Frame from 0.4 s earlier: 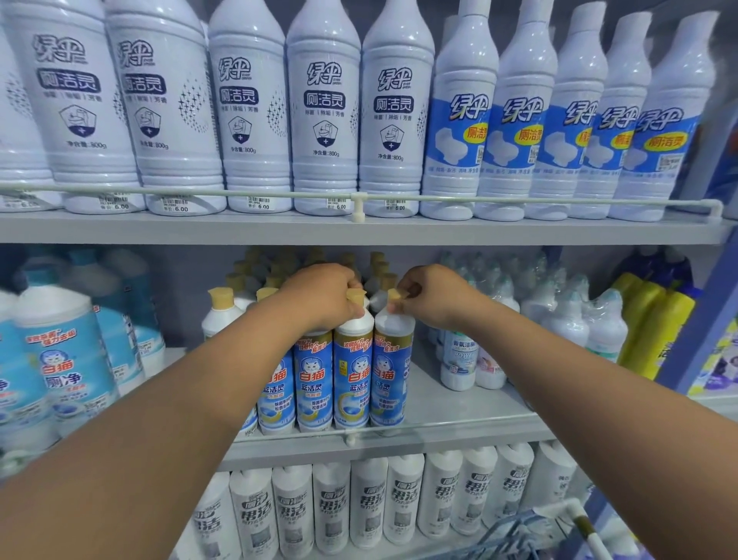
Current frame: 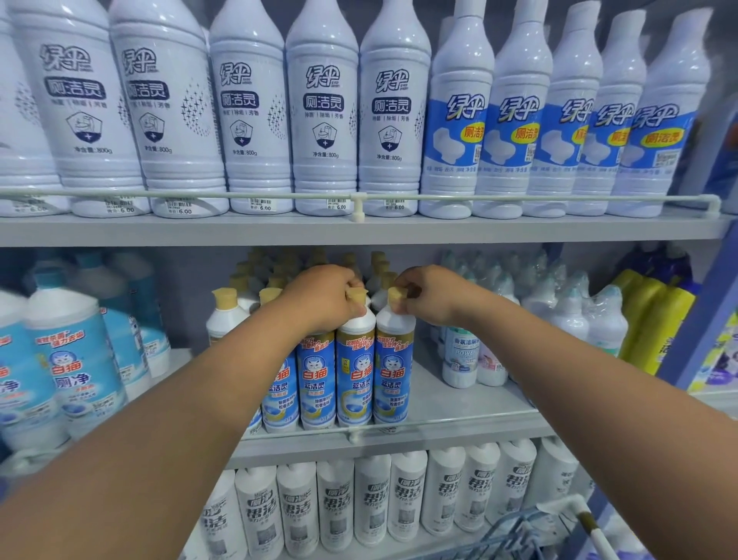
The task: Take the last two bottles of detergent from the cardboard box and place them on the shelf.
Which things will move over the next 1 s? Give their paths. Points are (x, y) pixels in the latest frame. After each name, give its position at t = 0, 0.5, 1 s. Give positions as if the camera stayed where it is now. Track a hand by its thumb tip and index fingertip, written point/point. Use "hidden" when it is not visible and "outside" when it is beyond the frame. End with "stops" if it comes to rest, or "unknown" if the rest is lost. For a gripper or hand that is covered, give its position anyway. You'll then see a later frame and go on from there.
left hand: (365, 307)/(358, 285) (243, 324)/(225, 310) (253, 401)/(240, 382)
right hand: (392, 303)/(396, 287) (395, 364)/(410, 329) (384, 394)/(393, 368)

